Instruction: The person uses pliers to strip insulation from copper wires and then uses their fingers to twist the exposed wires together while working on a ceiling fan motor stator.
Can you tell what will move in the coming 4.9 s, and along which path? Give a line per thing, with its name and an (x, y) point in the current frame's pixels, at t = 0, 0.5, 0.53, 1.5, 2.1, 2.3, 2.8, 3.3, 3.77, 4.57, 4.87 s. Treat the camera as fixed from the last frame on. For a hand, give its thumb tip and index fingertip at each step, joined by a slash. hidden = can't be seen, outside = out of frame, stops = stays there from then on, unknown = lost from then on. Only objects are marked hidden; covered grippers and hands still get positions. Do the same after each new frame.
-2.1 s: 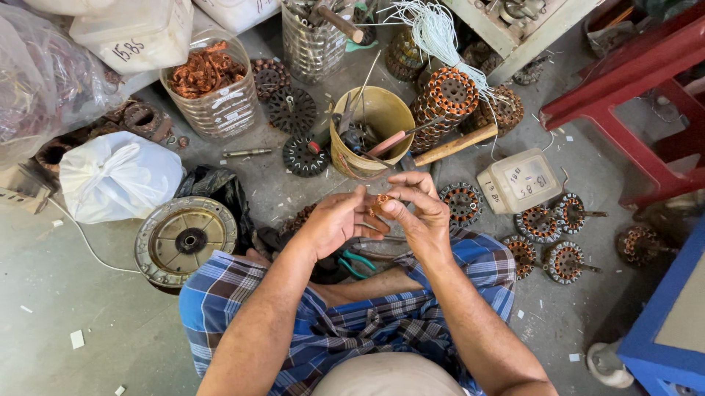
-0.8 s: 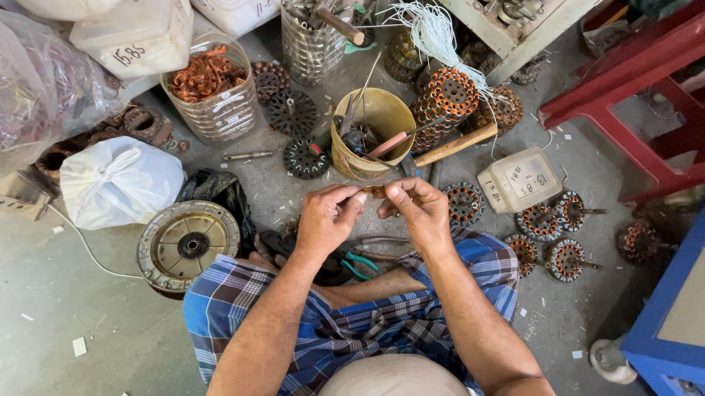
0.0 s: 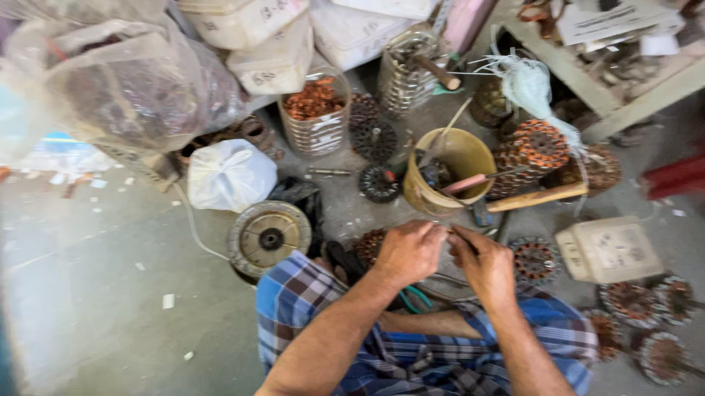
small copper wire bundle: (449, 230) (439, 263) (438, 262) (460, 276) (463, 264) (463, 264) (463, 262) (475, 287) (498, 328) outside outside
left hand: (438, 242)/(440, 233) (452, 281)/(442, 264) (451, 278)/(443, 264) (455, 277)/(455, 273) (457, 262)/(457, 257) (456, 265)/(458, 257) (460, 263)/(457, 258) (473, 292)/(480, 279) (486, 330)/(496, 318) unknown
right hand: (455, 242)/(456, 228) (457, 272)/(450, 258) (456, 271)/(451, 257) (461, 278)/(456, 280) (467, 270)/(472, 267) (471, 271)/(462, 272) (465, 271)/(470, 261) (484, 288)/(477, 304) (511, 335)/(502, 351) outside outside

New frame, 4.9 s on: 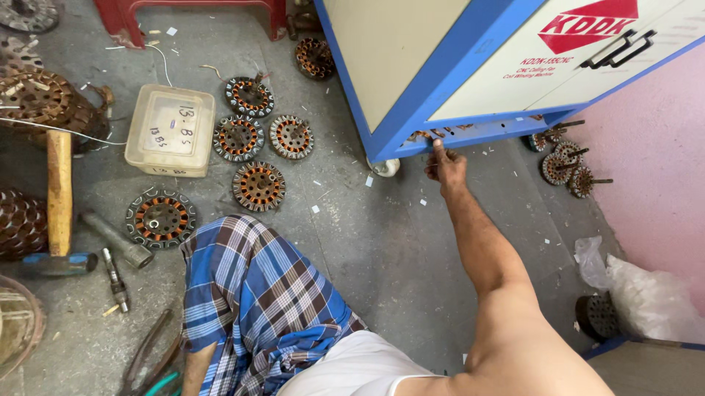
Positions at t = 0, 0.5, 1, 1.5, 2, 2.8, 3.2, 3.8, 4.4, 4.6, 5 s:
fan stator with cut copper windings: hidden (51, 346) outside outside outside outside outside outside outside outside outside
teal-handled pliers: (161, 384) (161, 384) (74, 395) (125, 370) (135, 342) outside outside outside outside outside outside
left hand: (166, 342)/(108, 344) (125, 336)/(33, 332) (64, 383)/outside outside outside outside outside outside outside outside outside
right hand: (438, 140)/(434, 156) (365, 173)/(371, 189) (115, 378)/(109, 352) (153, 362)/(141, 356) (139, 361)/(147, 330) outside outside outside outside outside outside

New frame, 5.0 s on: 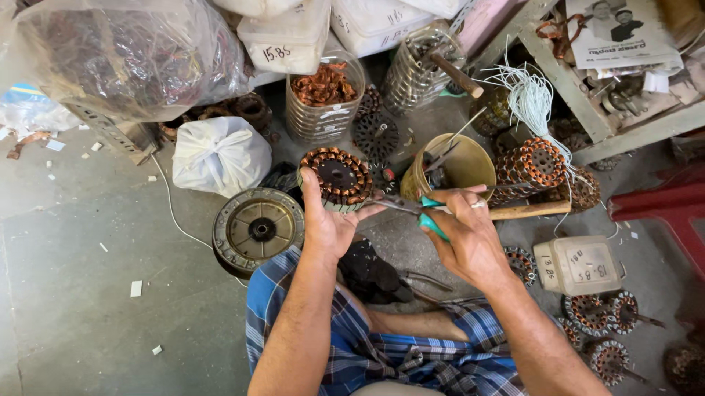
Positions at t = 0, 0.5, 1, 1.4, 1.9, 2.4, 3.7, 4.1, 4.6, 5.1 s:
fan stator with cut copper windings: (336, 178) (342, 189) (338, 188) (345, 189) (340, 188) (327, 180) (333, 183) stops
teal-handled pliers: (420, 209) (410, 225) (395, 234) (391, 236) (418, 175) (391, 130) (387, 231) (414, 119) (397, 188) (396, 228)
cut copper coil piece: hidden hidden hidden (370, 209) (400, 145) hidden hidden hidden hidden hidden
cut copper coil piece: hidden hidden hidden hidden hidden hidden (374, 194) (399, 80) hidden hidden
left hand: (301, 173)/(352, 162) (336, 183)/(352, 172) (344, 186)/(346, 173) (351, 188)/(346, 171) (323, 171)/(333, 163) (311, 162)/(335, 156) (329, 181)/(334, 165) (318, 173)/(324, 162) (312, 169)/(305, 154) (331, 177)/(304, 151)
right hand: (423, 225)/(425, 211) (419, 243)/(424, 230) (389, 252)/(402, 243) (385, 248)/(400, 252) (408, 189)/(407, 191) (393, 148)/(398, 138) (399, 224)/(394, 244) (400, 134)/(402, 132) (397, 207)/(397, 193) (398, 247)/(409, 239)

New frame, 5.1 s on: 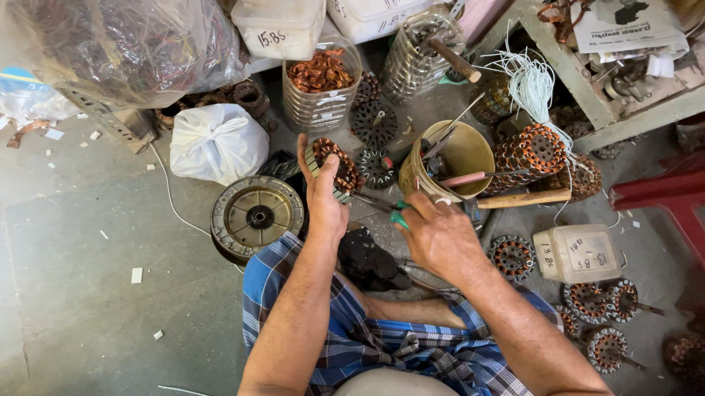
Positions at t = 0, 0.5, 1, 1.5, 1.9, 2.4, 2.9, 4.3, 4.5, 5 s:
teal-handled pliers: (394, 210) (383, 220) (418, 167) (384, 116) (392, 201) (385, 220) (380, 212) (392, 198) (393, 198) (391, 206)
cut copper coil piece: hidden (363, 190) (408, 126) hidden hidden hidden hidden hidden hidden hidden
left hand: (329, 159)/(302, 135) (329, 161)/(305, 134) (318, 161)/(317, 134) (277, 147)/(325, 138) (299, 152)/(327, 146) (319, 156)/(303, 134) (321, 160)/(310, 136) (301, 152)/(304, 134) (306, 154)/(298, 133) (324, 162)/(296, 129)
right hand: (396, 229)/(407, 221) (377, 232)/(380, 230) (407, 180)/(400, 189) (386, 134)/(390, 128) (396, 219)/(400, 204) (381, 234)/(388, 229) (376, 227)/(382, 225) (396, 218)/(398, 202) (396, 219)/(399, 203) (393, 226)/(403, 216)

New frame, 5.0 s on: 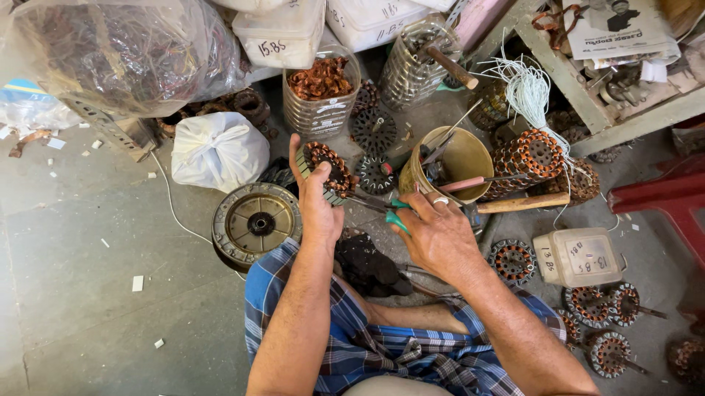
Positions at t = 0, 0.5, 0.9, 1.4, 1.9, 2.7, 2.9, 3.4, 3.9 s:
teal-handled pliers: (391, 210) (381, 215) (378, 211) (378, 222) (392, 99) (391, 203) (391, 208) (375, 220) (395, 196)
cut copper coil piece: hidden hidden hidden (361, 191) (376, 57) hidden hidden hidden hidden
cut copper coil piece: hidden hidden hidden hidden hidden hidden hidden (351, 186) (383, 156)
left hand: (323, 168)/(295, 135) (316, 167)/(288, 142) (324, 167)/(289, 141) (323, 165)/(316, 136) (301, 161)/(317, 148) (308, 162)/(296, 141) (312, 162)/(296, 141) (322, 166)/(290, 136) (309, 162)/(301, 146)
right hand: (393, 231)/(403, 220) (375, 233)/(386, 221) (376, 230)/(388, 221) (395, 212)/(389, 236) (383, 120)/(383, 113) (392, 221)/(394, 208) (394, 224)/(397, 211) (371, 234)/(378, 229) (396, 202)/(387, 211)

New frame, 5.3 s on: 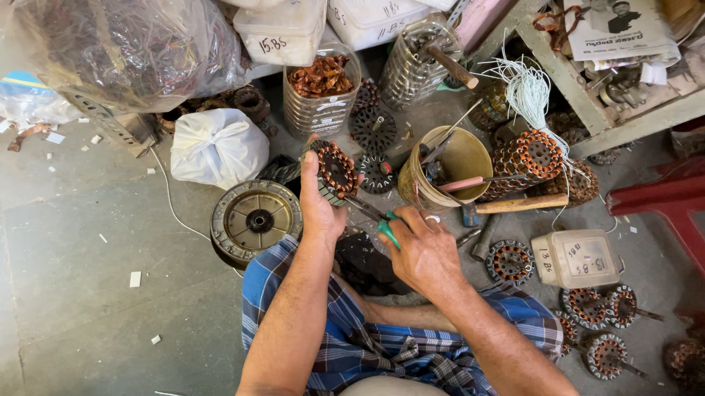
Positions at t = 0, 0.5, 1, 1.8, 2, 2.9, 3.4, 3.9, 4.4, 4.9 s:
teal-handled pliers: (383, 220) (381, 220) (418, 138) (399, 205) (398, 208) (411, 190) (375, 101) (398, 204) (396, 209) (386, 222)
cut copper coil piece: hidden (357, 193) (409, 90) hidden hidden hidden hidden hidden hidden hidden
cut copper coil piece: hidden hidden hidden hidden hidden (400, 148) (338, 76) hidden hidden hidden
left hand: (308, 157)/(316, 137) (313, 159)/(325, 135) (288, 153)/(314, 130) (314, 155)/(312, 140) (322, 156)/(314, 137) (319, 155)/(318, 134) (296, 149)/(333, 141) (296, 156)/(324, 144) (302, 157)/(317, 141) (310, 158)/(311, 139)
right hand: (384, 238)/(395, 230) (377, 233)/(387, 233) (406, 149)/(401, 151) (402, 226)/(404, 211) (401, 228)/(407, 216) (410, 195)/(400, 205) (373, 117)/(383, 109) (400, 224)/(403, 210) (400, 229)/(405, 215) (379, 236)/(388, 236)

